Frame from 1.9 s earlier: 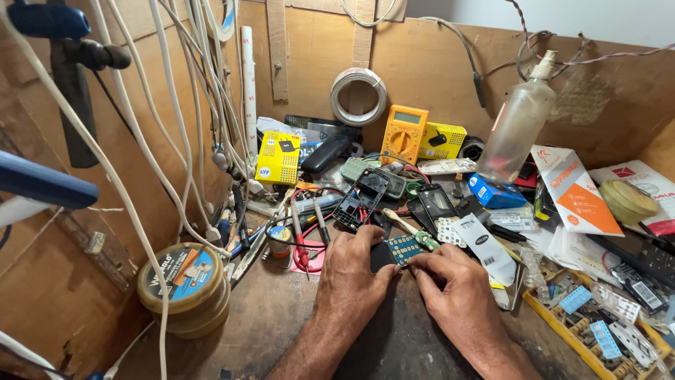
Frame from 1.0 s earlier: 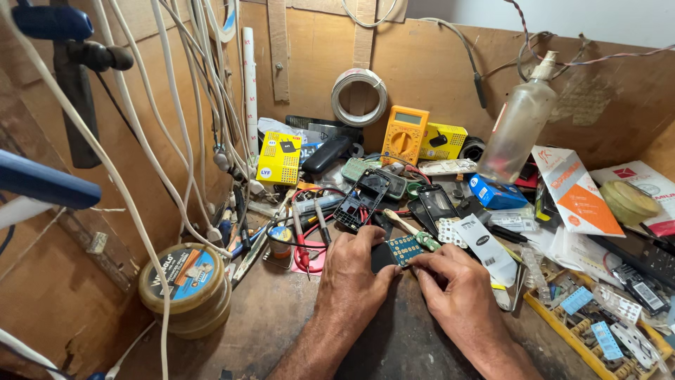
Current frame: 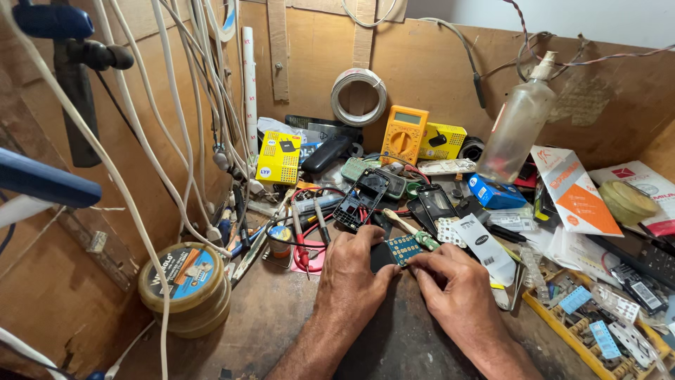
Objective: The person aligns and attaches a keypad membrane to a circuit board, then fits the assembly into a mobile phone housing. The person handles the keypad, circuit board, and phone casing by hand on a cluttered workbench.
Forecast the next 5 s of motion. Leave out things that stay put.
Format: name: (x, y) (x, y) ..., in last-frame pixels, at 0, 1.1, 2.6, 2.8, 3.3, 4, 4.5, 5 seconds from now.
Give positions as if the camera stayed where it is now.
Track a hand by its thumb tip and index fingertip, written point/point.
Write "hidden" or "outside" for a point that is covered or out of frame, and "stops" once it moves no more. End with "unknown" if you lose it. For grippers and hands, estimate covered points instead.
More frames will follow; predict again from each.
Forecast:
right hand: (417, 271)/(414, 261) (429, 262)/(428, 255) (418, 277)/(417, 266) stops

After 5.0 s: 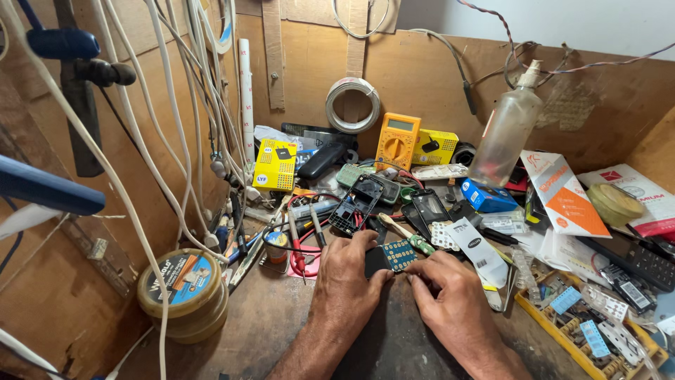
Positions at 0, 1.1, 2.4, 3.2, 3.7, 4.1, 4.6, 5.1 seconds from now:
right hand: (413, 279)/(410, 270) (411, 280)/(408, 271) (411, 279)/(407, 270) (401, 255)/(400, 247) (413, 250)/(411, 242) (410, 250)/(408, 243) (401, 256)/(398, 247) (404, 255)/(402, 248)

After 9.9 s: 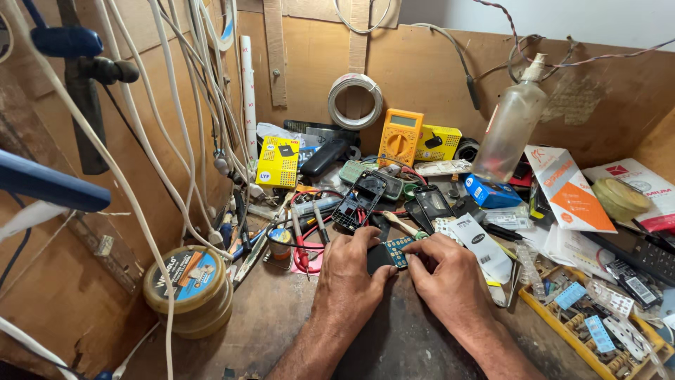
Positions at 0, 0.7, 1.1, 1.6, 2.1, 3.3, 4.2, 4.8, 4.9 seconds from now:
right hand: (410, 257)/(410, 249) (419, 259)/(418, 251) (424, 258)/(423, 252) (431, 254)/(428, 246) (433, 264)/(431, 256) (420, 270)/(418, 262) (423, 271)/(422, 264) (418, 278)/(416, 269) (422, 269)/(420, 260)

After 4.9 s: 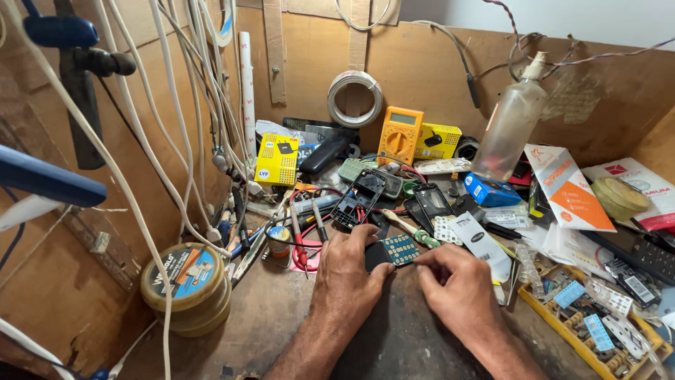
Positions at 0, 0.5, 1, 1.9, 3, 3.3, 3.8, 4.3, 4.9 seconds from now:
right hand: (421, 268)/(419, 259) (415, 261)/(414, 253) (408, 266)/(406, 257) (411, 264)/(410, 256) (420, 258)/(418, 251) (428, 252)/(425, 244) (414, 251)/(413, 243) (418, 250)/(417, 242) (422, 249)/(420, 241)

